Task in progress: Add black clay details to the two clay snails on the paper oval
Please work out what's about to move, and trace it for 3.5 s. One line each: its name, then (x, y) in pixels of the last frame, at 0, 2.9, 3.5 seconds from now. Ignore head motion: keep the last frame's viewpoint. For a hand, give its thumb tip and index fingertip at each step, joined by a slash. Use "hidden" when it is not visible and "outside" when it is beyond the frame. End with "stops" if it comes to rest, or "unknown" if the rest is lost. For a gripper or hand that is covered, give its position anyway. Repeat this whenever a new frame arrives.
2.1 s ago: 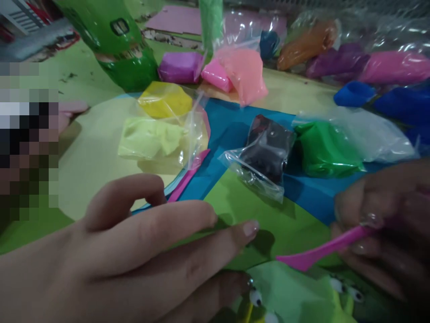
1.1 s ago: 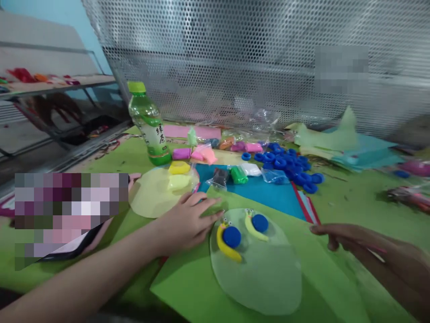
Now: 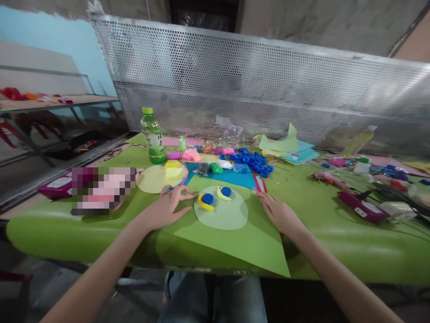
pink plastic sculpting tool: (263, 198) hidden (235, 168)
left hand: (190, 205)/(190, 193) (199, 176)/(202, 169) (204, 171)/(209, 162)
right hand: (254, 204)/(255, 197) (250, 141)/(251, 137) (223, 169)/(223, 170)

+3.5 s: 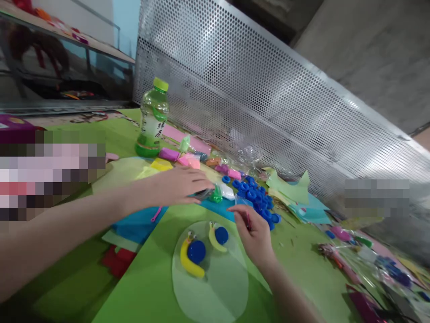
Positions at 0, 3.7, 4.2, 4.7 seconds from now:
pink plastic sculpting tool: (248, 218) (256, 261) (260, 250) (263, 270)
bag of black clay: (204, 192) hidden hidden (208, 266)
right hand: (229, 212)/(228, 209) (285, 294)/(243, 270) (271, 256)/(231, 255) (278, 311)/(254, 301)

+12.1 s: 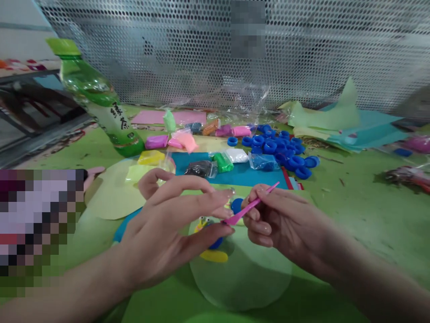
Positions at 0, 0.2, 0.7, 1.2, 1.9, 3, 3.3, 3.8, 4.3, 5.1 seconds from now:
pink plastic sculpting tool: (251, 205) (252, 203) (301, 163) (268, 187) (296, 179) (292, 180) (288, 184) (289, 175) (288, 176) (279, 189)
left hand: (233, 225)/(230, 218) (224, 213)/(224, 215) (198, 166)/(188, 143) (222, 179)/(212, 173) (216, 206)/(215, 153) (179, 210)/(225, 168) unknown
right hand: (253, 189)/(258, 209) (253, 190)/(257, 209) (273, 165)/(269, 167) (240, 208)/(237, 191) (238, 218)/(257, 176) (245, 230)/(257, 176) (246, 232)/(250, 174) (246, 232)/(254, 165) (252, 233)/(253, 168) (250, 241)/(242, 183)

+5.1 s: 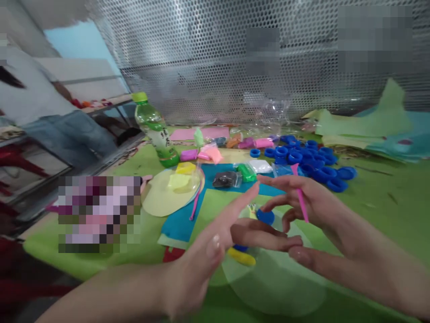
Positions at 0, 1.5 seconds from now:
left hand: (228, 228)/(262, 184) (225, 187)/(273, 198)

